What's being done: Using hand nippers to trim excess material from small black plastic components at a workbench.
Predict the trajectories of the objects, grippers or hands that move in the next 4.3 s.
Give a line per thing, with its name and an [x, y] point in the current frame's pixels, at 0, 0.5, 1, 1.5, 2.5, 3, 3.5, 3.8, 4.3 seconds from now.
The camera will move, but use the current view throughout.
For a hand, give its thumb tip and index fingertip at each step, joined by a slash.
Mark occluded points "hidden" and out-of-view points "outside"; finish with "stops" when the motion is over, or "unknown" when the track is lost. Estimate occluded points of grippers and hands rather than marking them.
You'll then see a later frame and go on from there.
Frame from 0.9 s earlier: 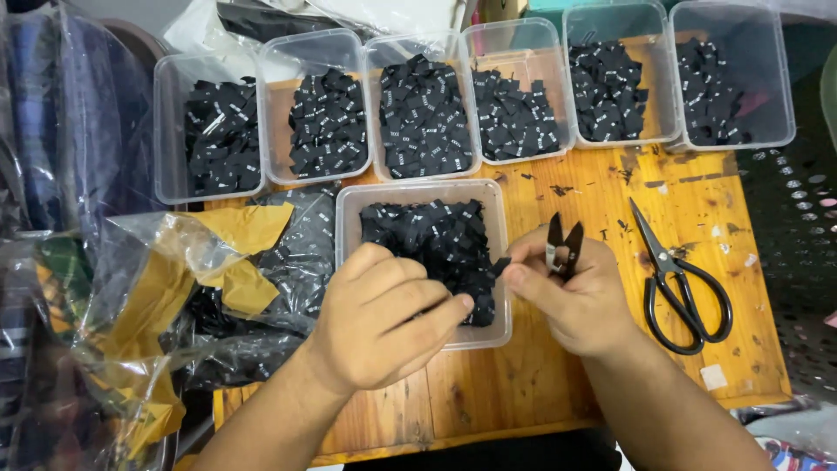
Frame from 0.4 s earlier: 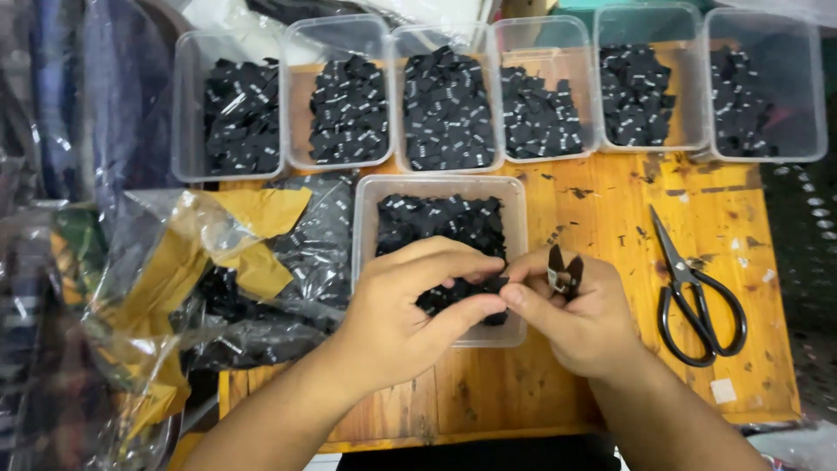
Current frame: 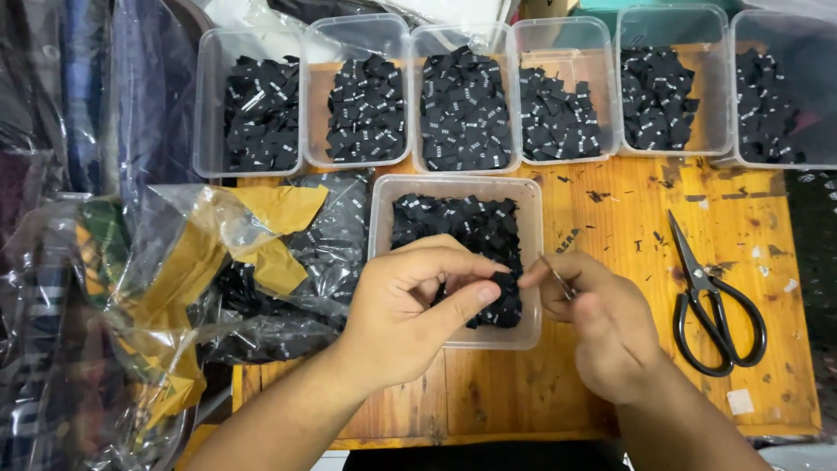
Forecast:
small black thread nippers: [562, 284] [531, 299] [532, 298] [550, 271] [578, 278] [570, 278] [569, 281] [562, 286] [548, 280]
small black size label: [504, 281] [497, 285] [498, 286] [489, 267] [525, 281] [519, 291] [518, 295] [507, 298] [488, 270]
left hand: [494, 288]/[502, 274] [489, 290]/[490, 283] [492, 292]/[491, 286] [481, 280]/[481, 255] [499, 307]/[514, 242] [499, 288]/[510, 280] [504, 298]/[511, 282] [511, 302]/[519, 285] [484, 276]/[481, 270]
right hand: [587, 299]/[526, 285] [534, 318]/[514, 298] [530, 315]/[512, 294] [562, 291]/[529, 275] [544, 296]/[547, 299] [545, 298]/[534, 290] [536, 302]/[536, 299] [533, 307]/[531, 305] [564, 302]/[530, 303]

